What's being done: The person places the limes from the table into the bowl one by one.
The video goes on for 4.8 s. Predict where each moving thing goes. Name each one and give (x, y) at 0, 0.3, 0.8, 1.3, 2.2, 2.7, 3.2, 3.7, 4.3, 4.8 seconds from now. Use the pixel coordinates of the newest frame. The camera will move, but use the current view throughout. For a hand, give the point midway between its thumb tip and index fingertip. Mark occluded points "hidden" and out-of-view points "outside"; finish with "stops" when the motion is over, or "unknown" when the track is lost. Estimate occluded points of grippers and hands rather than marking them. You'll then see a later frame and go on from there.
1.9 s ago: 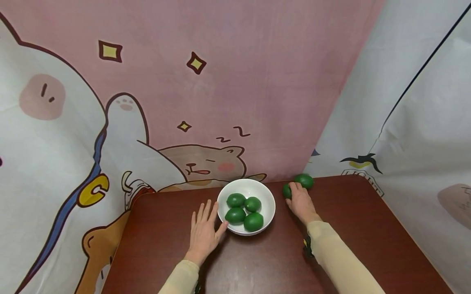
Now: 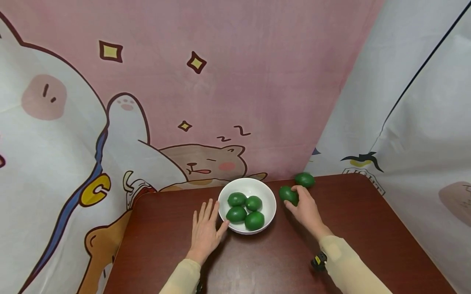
green lime: (288, 195) (286, 195) (280, 197) (277, 201) (273, 203) (270, 205) (266, 206) stops
right hand: (294, 196) (292, 196) (286, 199) (282, 202) (276, 203) (272, 205) (268, 206) stops

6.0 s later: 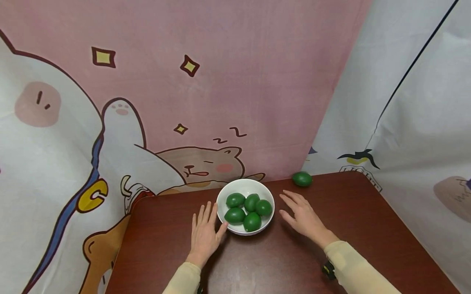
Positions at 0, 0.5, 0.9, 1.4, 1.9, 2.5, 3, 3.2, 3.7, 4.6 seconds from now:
right hand: (286, 204) (292, 202) (297, 198) (302, 194) (305, 188) (306, 184) stops

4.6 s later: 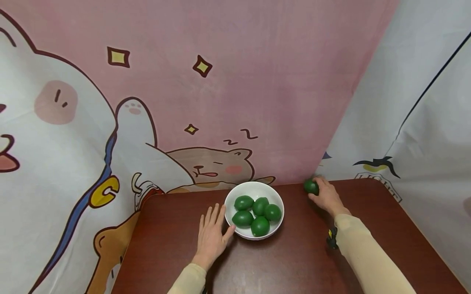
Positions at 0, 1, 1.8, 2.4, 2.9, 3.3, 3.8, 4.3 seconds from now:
green lime: (311, 187) (310, 195) (312, 201) (310, 201) (309, 202) (306, 200) (300, 200) (292, 203)
right hand: (317, 187) (316, 196) (318, 201) (316, 201) (314, 202) (312, 201) (306, 202) (298, 205)

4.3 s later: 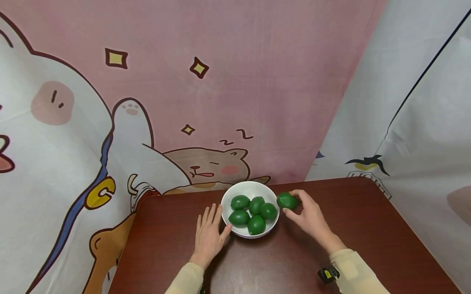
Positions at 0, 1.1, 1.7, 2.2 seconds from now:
green lime: (287, 201) (268, 216) (258, 221) (253, 223)
right hand: (293, 203) (274, 218) (264, 222) (257, 223)

